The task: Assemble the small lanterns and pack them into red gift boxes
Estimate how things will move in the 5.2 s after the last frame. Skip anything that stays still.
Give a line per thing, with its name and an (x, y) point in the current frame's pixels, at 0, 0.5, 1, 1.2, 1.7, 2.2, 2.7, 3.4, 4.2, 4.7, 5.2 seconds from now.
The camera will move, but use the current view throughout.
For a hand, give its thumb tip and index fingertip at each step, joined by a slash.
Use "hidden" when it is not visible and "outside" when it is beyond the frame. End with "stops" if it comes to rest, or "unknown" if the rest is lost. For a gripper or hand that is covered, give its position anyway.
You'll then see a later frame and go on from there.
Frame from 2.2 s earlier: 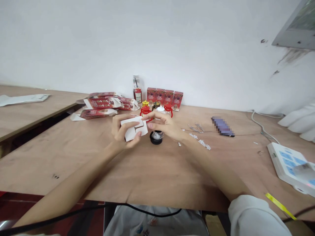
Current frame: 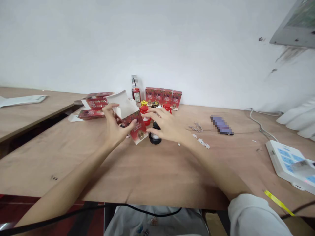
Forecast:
red gift box: (134, 125) (143, 130) (149, 136) (152, 138) (154, 139) (154, 140) (157, 139) (156, 144) (169, 120) (185, 102) (184, 101)
black lantern: (156, 134) (160, 137) (156, 116) (159, 114) (160, 120) (155, 126) (159, 134) hidden hidden hidden hidden
left hand: (136, 120)/(120, 107) (149, 135)/(139, 118) unknown
right hand: (149, 130)/(142, 120) (164, 144)/(156, 131) (160, 120)/(162, 105) (160, 116)/(165, 106) (156, 128)/(160, 108) (154, 130)/(154, 121) (170, 123)/(158, 127) (156, 136)/(145, 124) (170, 125)/(166, 103) (185, 104)/(187, 94) (183, 101)/(189, 93)

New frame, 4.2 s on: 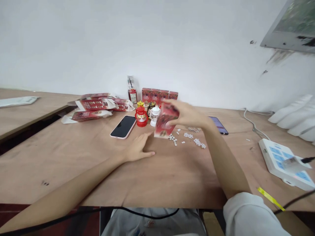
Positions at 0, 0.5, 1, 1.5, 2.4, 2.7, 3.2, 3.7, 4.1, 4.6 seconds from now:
red gift box: (165, 121) (181, 102) stops
white lantern: (155, 116) (155, 116) (155, 116) (155, 116) (164, 124) (171, 130) (187, 131) (182, 139) (180, 141) (176, 143)
left hand: (155, 152)/(155, 132) (155, 154)/(157, 140) unknown
right hand: (167, 125)/(163, 103) (182, 105)/(183, 94) (180, 102)/(186, 94) unknown

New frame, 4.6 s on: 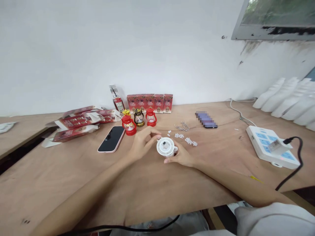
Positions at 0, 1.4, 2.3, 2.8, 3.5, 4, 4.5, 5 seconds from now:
white lantern: (166, 147) (170, 148) (169, 149) (168, 151) (175, 136) (174, 137) (172, 141) (171, 143)
silver button battery: (159, 137) (165, 144) (166, 148) (165, 149) hidden hidden hidden hidden
silver button battery: hidden hidden hidden hidden hidden hidden (160, 139) (168, 141)
left hand: (160, 135)/(159, 136) (172, 148)/(170, 151) (166, 147)/(168, 149) (167, 149)/(167, 151) (156, 145)/(157, 142) (162, 148)/(162, 146) (160, 140)/(161, 141) (169, 140)/(169, 141)
right hand: (163, 163)/(161, 143) (165, 164)/(163, 145) (164, 166)/(162, 148) (164, 167)/(162, 149) (169, 146)/(176, 132) (167, 150)/(175, 135) (165, 153)/(171, 138) (165, 158)/(169, 141)

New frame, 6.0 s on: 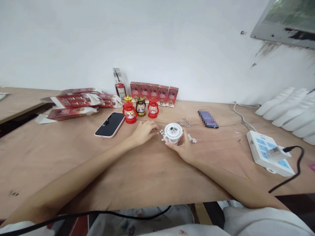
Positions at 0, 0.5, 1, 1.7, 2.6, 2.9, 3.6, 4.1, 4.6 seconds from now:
white lantern: (173, 133) (171, 134) (169, 136) (169, 139) (169, 139) (152, 129) (144, 127) (150, 133) (170, 141)
silver button battery: hidden (158, 131) (162, 119) (169, 134) hidden hidden hidden hidden hidden
left hand: (159, 132)/(159, 131) (156, 132)/(155, 134) (160, 118)/(161, 121) (172, 133)/(170, 135) (175, 149)/(176, 132) (161, 134)/(159, 124) (154, 130)/(150, 124) (157, 136)/(155, 126) (170, 147)/(172, 127)
right hand: (166, 144)/(174, 131) (165, 145)/(172, 132) (164, 147)/(170, 133) (164, 149)/(169, 135) (165, 150)/(173, 129) (173, 137)/(173, 128) (174, 133)/(173, 135) (171, 140)/(167, 141) (162, 155)/(172, 127)

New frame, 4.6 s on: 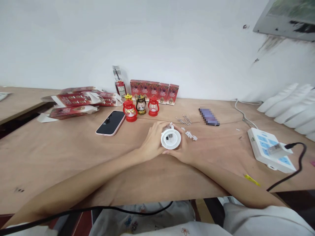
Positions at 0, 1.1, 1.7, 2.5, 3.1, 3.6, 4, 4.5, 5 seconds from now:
white lantern: (171, 138) (177, 131) (173, 134) (172, 134) (172, 135) (173, 135) (172, 135) (171, 136) (171, 139)
small white battery cover: hidden (165, 132) (168, 129) (169, 130) (171, 133) (171, 135) (171, 135) (171, 135) (172, 137)
left hand: (171, 145)/(172, 125) (164, 133)/(166, 135) (160, 135)/(174, 130) (171, 131)/(170, 130) (168, 137)/(170, 137) (168, 138)/(170, 137) (168, 138)/(170, 138) (168, 139)/(168, 141) (173, 140)/(169, 129)
right hand: (163, 152)/(172, 125) (169, 137)/(176, 122) (167, 140)/(173, 124) (166, 141)/(173, 125) (166, 142)/(173, 125) (166, 141)/(173, 125) (166, 141)/(173, 125) (165, 141)/(172, 126) (166, 144)/(172, 128)

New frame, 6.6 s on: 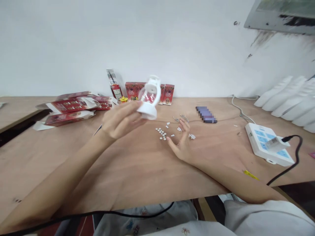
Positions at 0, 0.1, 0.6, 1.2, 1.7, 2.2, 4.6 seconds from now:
white lantern: (150, 98) (137, 88) (139, 95) (142, 97) (144, 101) (145, 104) (176, 132)
left hand: (143, 120)/(140, 112) (136, 113)/(130, 105) (140, 117)/(135, 110) (141, 114)/(137, 110) (142, 116)/(138, 114) (145, 118)/(141, 112) unknown
right hand: (169, 137)/(180, 121) (169, 138)/(178, 122) (169, 139)/(174, 124) stops

